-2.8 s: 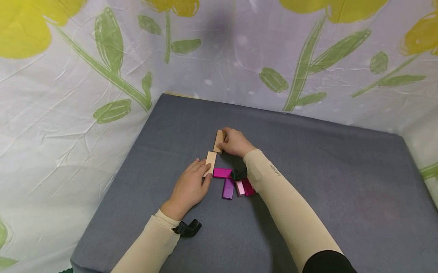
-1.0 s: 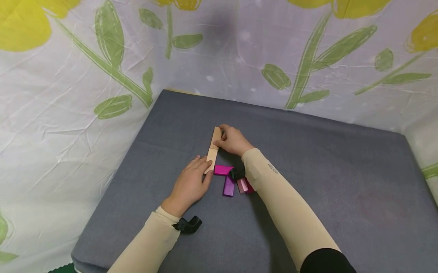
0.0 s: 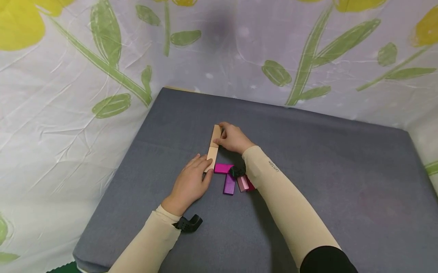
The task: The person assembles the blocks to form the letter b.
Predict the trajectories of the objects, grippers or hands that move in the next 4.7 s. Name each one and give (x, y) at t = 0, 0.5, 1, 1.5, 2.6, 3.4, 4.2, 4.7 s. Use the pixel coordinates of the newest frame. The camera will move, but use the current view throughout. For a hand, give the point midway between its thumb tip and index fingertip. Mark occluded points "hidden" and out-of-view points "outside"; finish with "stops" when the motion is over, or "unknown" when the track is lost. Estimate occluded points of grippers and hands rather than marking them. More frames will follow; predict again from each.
magenta block: (223, 168) (223, 168) (223, 168) (223, 168) (221, 168) (225, 164) (238, 167) (244, 182)
left hand: (208, 165) (208, 165) (208, 164) (207, 161) (205, 159) (205, 158) (223, 176) (228, 197)
right hand: (213, 132) (212, 132) (212, 131) (214, 127) (217, 167) (221, 167) (233, 166) (242, 182)

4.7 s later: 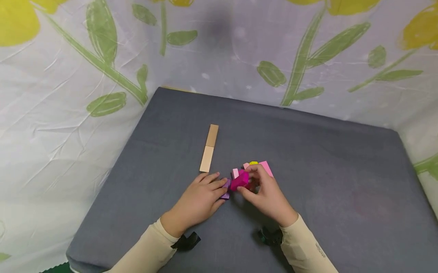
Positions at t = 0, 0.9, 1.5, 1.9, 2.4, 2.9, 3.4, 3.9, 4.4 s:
magenta block: (240, 180) (217, 191) (208, 190) (205, 189) (203, 190) (202, 188) (200, 186) (201, 182) (201, 181)
purple block: (226, 190) (202, 204) (193, 207) (194, 208) (194, 209) (195, 208) (196, 206) (195, 202) (197, 201)
left hand: (223, 196) (199, 211) (189, 216) (189, 217) (190, 218) (191, 217) (193, 215) (192, 211) (193, 210)
right hand: (237, 181) (211, 188) (205, 185) (202, 184) (204, 192) (203, 190) (201, 187) (201, 184) (201, 183)

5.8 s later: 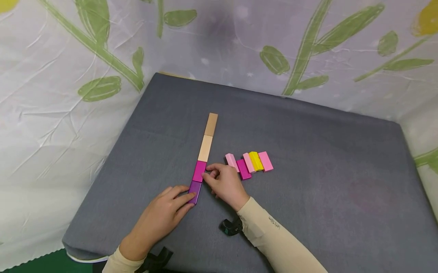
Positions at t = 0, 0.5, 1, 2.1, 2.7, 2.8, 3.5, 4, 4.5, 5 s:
left hand: (191, 201) (191, 201) (191, 201) (191, 201) (191, 200) (191, 200) (192, 201) (182, 186) (181, 171) (181, 164)
right hand: (200, 172) (200, 172) (200, 172) (200, 171) (201, 171) (201, 171) (201, 171) (201, 174) (218, 169) (222, 165)

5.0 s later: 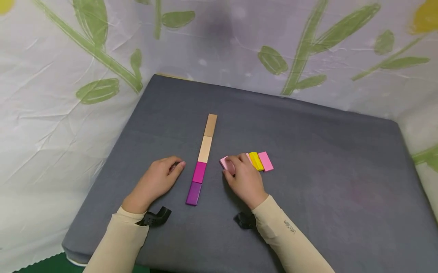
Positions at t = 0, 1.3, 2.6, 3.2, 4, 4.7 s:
light pink block: (227, 164) (219, 153) stops
right hand: (222, 165) (215, 154) (213, 153) (213, 152) (220, 152) (233, 161)

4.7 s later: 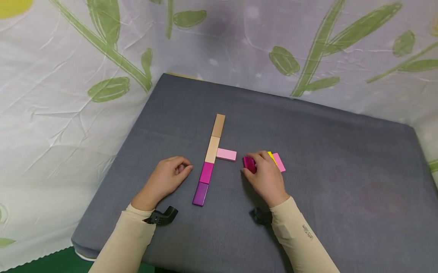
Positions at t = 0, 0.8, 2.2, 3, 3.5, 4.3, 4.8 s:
yellow block: (271, 156) hidden (281, 160) stops

